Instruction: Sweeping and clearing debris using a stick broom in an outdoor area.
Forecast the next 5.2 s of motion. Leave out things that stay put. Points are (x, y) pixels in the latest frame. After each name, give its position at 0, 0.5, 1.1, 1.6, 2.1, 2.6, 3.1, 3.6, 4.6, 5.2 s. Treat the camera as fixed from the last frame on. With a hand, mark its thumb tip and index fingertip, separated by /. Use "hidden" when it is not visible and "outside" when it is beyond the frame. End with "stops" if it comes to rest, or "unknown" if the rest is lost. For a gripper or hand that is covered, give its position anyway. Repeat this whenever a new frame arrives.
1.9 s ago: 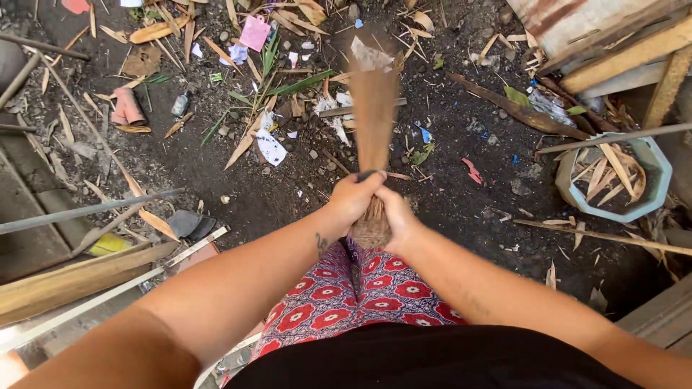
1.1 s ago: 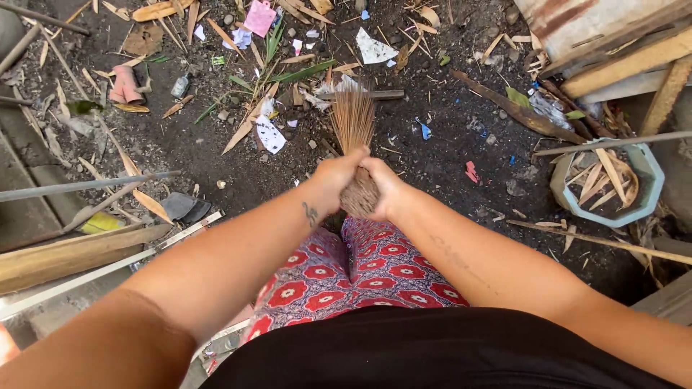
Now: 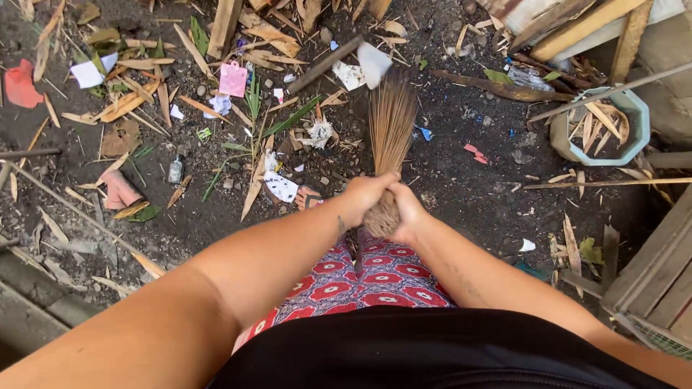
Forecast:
stick broom: (389, 149) (294, 119) (286, 144) (215, 135) (211, 53) (193, 12) (179, 104) (131, 70) (167, 21) outside
left hand: (396, 175)/(391, 182) (334, 141)/(319, 155) (327, 154)/(341, 173) (246, 131)/(262, 144) (193, 66)/(214, 82) (200, 19)/(221, 21) (217, 111)/(236, 125) (211, 130)/(234, 138) (205, 105)/(230, 103) (192, 72)/(217, 71)
right hand: (380, 177)/(359, 181) (332, 156)/(326, 175) (313, 173)/(311, 192) (242, 140)/(235, 162) (204, 66)/(210, 82) (193, 25)/(204, 48) (219, 113)/(232, 131) (126, 56)/(143, 62) outside outside/(179, 12)

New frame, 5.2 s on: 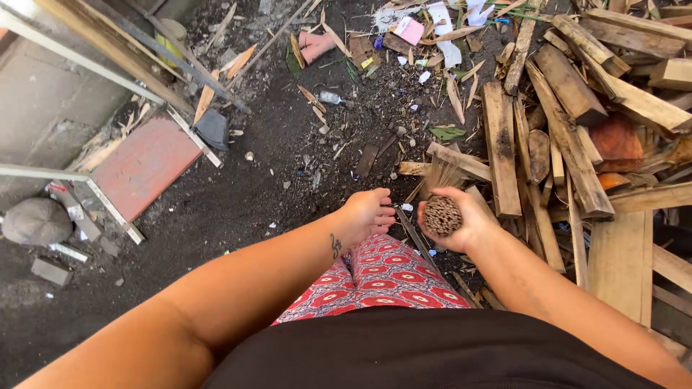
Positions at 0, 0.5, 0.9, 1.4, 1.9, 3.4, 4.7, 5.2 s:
stick broom: (443, 190) (428, 126) (368, 110) (362, 76) (385, 77) (374, 99) (297, 66) (392, 93)
left hand: (386, 191)/(390, 203) (396, 149)/(395, 166) (372, 117)/(397, 126) (385, 140)/(407, 157) (387, 145)/(398, 167) (388, 110)/(387, 145) (287, 74)/(295, 99) (297, 70)/(307, 92)
right hand: (436, 188)/(428, 197) (436, 198)/(429, 204) (437, 233)/(464, 205) (390, 93)/(413, 118) (424, 114)/(450, 128) (367, 127)/(353, 141) (319, 70)/(313, 85) (365, 90)/(356, 97)

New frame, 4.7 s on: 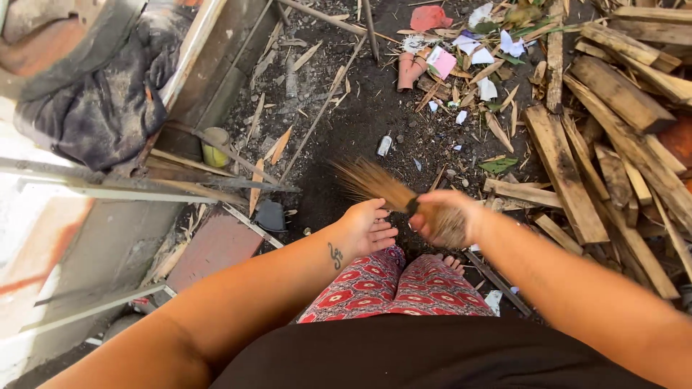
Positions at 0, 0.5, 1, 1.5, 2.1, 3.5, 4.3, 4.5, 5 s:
stick broom: (395, 196) (498, 203) (519, 121) (360, 172) (466, 76) (650, 14) outside outside outside
left hand: (381, 200)/(385, 214) (394, 198)/(401, 210) (396, 196)/(404, 209) (376, 184)/(378, 200) (447, 97)/(449, 119) (529, 59)/(530, 80) (540, 53)/(542, 75) (516, 47)/(521, 61) outside/(492, 9)
right hand: (420, 198)/(413, 209) (468, 204)/(456, 209) (486, 148)/(475, 158) (371, 164)/(377, 178) (480, 82)/(479, 95) (640, 65)/(637, 77) outside/(626, 13) (548, 20)/(545, 38) outside

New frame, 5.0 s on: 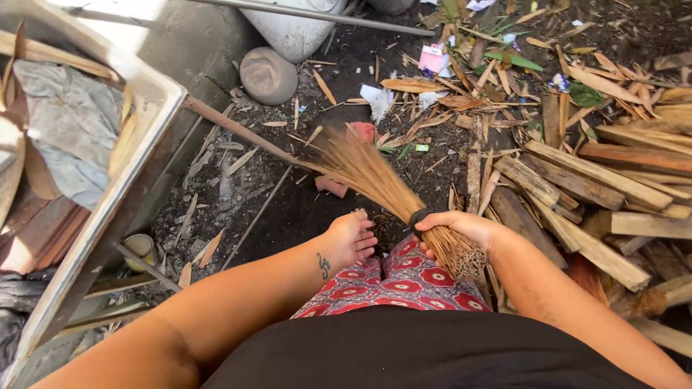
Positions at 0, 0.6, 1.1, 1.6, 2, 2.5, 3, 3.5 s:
stick broom: (391, 194) (285, 126) (386, 108) (524, 77) (471, 174) (561, 159) (583, 163) (629, 82)
red scrap: (361, 132) hidden hidden (469, 30) hidden hidden hidden hidden
left hand: (364, 215)/(373, 225) (336, 194)/(350, 198) (349, 196)/(363, 200) (399, 168)/(408, 174) (481, 169)/(478, 183) (565, 167)/(554, 188) (589, 176)/(561, 196) (573, 152)/(570, 173)
right hand: (421, 225)/(422, 240) (281, 122)/(286, 139) (360, 127)/(347, 144) (501, 101)/(493, 113) (490, 168)/(484, 177) (569, 163)/(555, 176) (587, 192)/(565, 202) (587, 144)/(572, 154)

